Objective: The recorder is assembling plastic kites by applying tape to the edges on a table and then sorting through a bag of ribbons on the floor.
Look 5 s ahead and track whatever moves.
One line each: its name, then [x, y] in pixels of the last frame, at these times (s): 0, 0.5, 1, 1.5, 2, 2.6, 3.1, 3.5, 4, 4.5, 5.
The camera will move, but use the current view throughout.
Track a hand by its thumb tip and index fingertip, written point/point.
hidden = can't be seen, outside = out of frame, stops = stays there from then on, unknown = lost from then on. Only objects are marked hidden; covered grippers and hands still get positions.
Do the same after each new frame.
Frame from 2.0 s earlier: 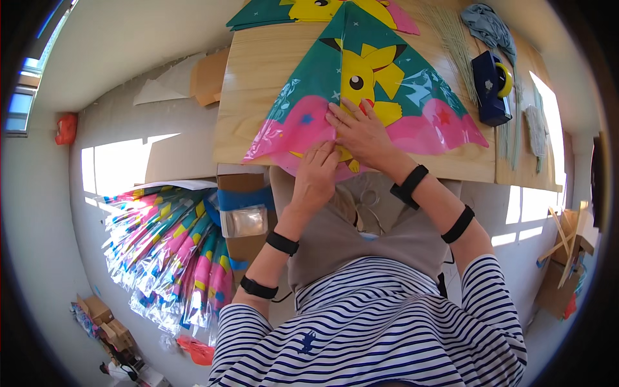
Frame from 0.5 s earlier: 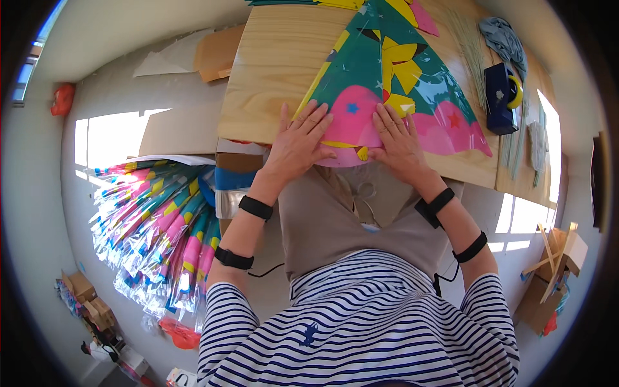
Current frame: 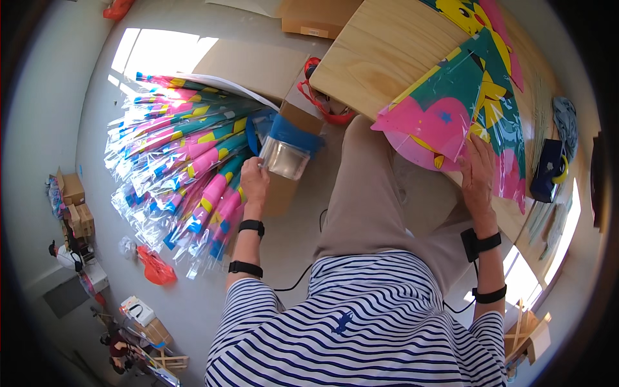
blue ribbon strip: hidden hidden hidden [270, 112] [255, 113] [437, 142] [483, 176] [480, 180] [475, 173] [493, 125] [479, 89]
blue ribbon strip: hidden hidden hidden hidden hidden hidden hidden hidden hidden [529, 192] [544, 187]
left hand: [264, 164]/[261, 158] [253, 137]/[249, 138] [257, 146]/[251, 147] [282, 112]/[278, 113] [259, 118]/[249, 107] [427, 181]/[422, 151] [476, 192]/[475, 176] [480, 185]/[478, 178] [472, 179]/[471, 176] [503, 94]/[506, 84] [491, 36]/[491, 32]
right hand: [462, 158]/[470, 139] [487, 175]/[488, 169] [483, 176]/[485, 172] [480, 179]/[482, 178] [451, 167]/[453, 164] [437, 166]/[436, 168] [481, 195]/[475, 194] [477, 202]/[469, 200] [476, 196]/[467, 194] [514, 174]/[509, 176] [544, 147]/[542, 152]

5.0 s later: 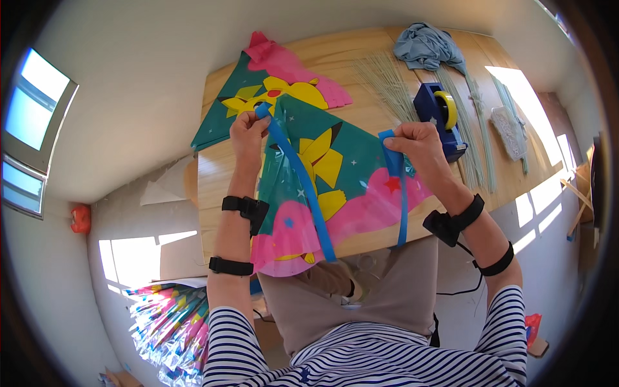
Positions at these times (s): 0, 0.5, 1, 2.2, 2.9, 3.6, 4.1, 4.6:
blue ribbon strip: [298, 169] [313, 190] [310, 196] [308, 259] [298, 250] [276, 297] [249, 317] [264, 274]
blue ribbon strip: [402, 189] [330, 23] [358, 78] stops
left hand: [266, 119]/[264, 116] [267, 162]/[264, 154] [300, 175]/[292, 167] [318, 260]/[313, 257] [309, 260]/[299, 256] [256, 325]/[252, 321] [221, 314]/[222, 315] [262, 280]/[263, 280]
right hand: [386, 140]/[390, 145] [330, 6]/[333, 5] [322, 174]/[326, 160] [316, 285]/[323, 274] [312, 277]/[317, 265] unknown

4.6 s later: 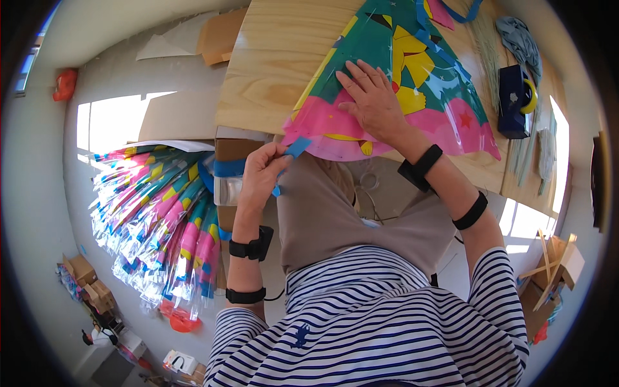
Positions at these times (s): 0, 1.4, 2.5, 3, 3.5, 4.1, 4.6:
blue ribbon strip: [294, 151] [293, 138] [319, 184] [300, 181] [302, 158] [296, 135] [298, 138]
left hand: [289, 158]/[290, 158] [287, 147]/[284, 152] [276, 187]/[281, 193] [285, 190]/[278, 184] [298, 163]/[294, 164] [292, 143]/[289, 147] [296, 138]/[291, 139]
right hand: [345, 103]/[344, 73] [354, 97]/[356, 91] [361, 179]/[357, 170] [331, 167]/[324, 159] [315, 151]/[309, 142] [326, 148]/[311, 131] [321, 146]/[311, 127]

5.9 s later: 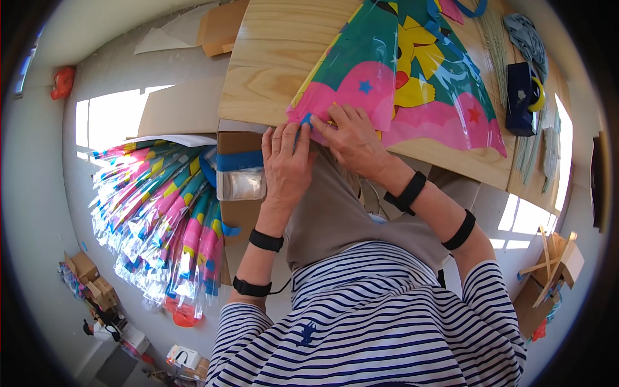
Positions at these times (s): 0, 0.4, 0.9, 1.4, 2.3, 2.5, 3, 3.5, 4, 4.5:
blue ribbon strip: [307, 121] [308, 121] [294, 121] [289, 118] [287, 117] [287, 117] [288, 116] [289, 117] [291, 117] [299, 120]
left hand: [310, 155]/[306, 125] [309, 153]/[305, 125] [295, 152]/[293, 126] [288, 151]/[288, 125] [286, 150]/[287, 124] [286, 150]/[287, 125] [286, 151]/[287, 126] [286, 150]/[287, 125] [289, 151]/[289, 126] [306, 151]/[301, 125]
right hand: [330, 140]/[318, 120] [358, 121]/[353, 98] [535, 133]/[533, 132] [531, 120]/[527, 121] [524, 130]/[521, 127] [528, 139]/[523, 133] [522, 134]/[519, 132] [520, 130]/[520, 129] [512, 128]/[513, 130] [453, 92]/[453, 93]

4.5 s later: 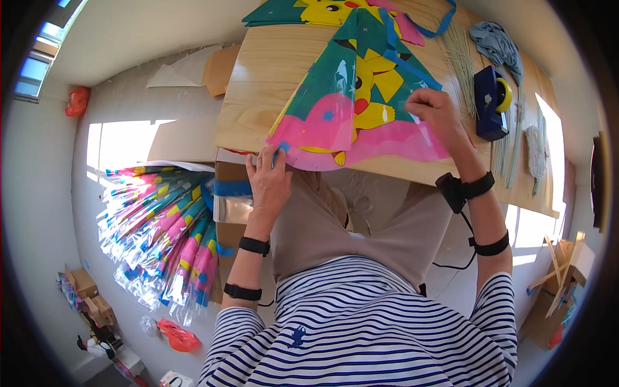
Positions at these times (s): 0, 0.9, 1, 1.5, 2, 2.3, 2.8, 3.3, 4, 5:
blue ribbon strip: [282, 148] [306, 150] [306, 150] [304, 150] [302, 150] [301, 149] [296, 157] [301, 150] [299, 149] [292, 155]
right hand: [408, 107]/[410, 109] [299, 139]/[301, 137] [299, 139]/[301, 137] [298, 141]/[301, 138] [297, 145]/[301, 138] [297, 146]/[299, 138] [292, 145]/[301, 134] [292, 141]/[299, 139] [295, 126]/[300, 127] [289, 139]/[302, 133]

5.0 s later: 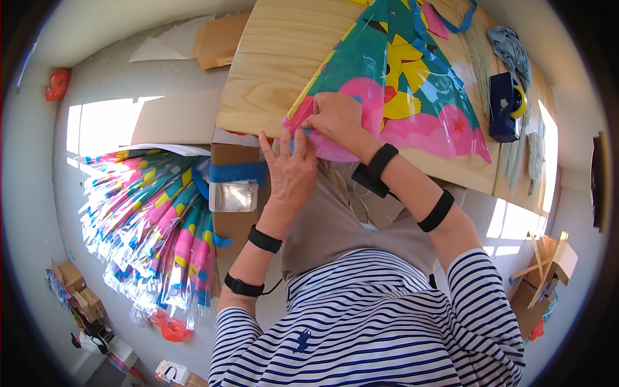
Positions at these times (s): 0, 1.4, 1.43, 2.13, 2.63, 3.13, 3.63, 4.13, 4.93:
Pikachu plastic kite: [392, 89] [375, 89] [374, 89] [341, 73] [365, 71] [368, 79] stops
blue ribbon strip: [298, 137] [252, 135] stops
blue ribbon strip: [427, 50] [427, 50] [427, 50] [435, 63] [428, 60] [467, 159] [476, 178] [482, 183] [465, 198]
left hand: [310, 159]/[305, 136] [271, 104]/[266, 104] [271, 103]/[266, 103] [240, 73]/[236, 70] [336, 123]/[330, 111] [437, 180]/[438, 182] [453, 197]/[452, 198] [440, 208]/[439, 199] [444, 187]/[446, 182]
right hand: [307, 122]/[322, 116] [457, 169]/[458, 169] [458, 169]/[459, 169] [444, 118]/[450, 116] [425, 76]/[427, 75] [426, 214]/[431, 212] [467, 191]/[454, 192] [465, 185]/[459, 191] [455, 207]/[465, 197]

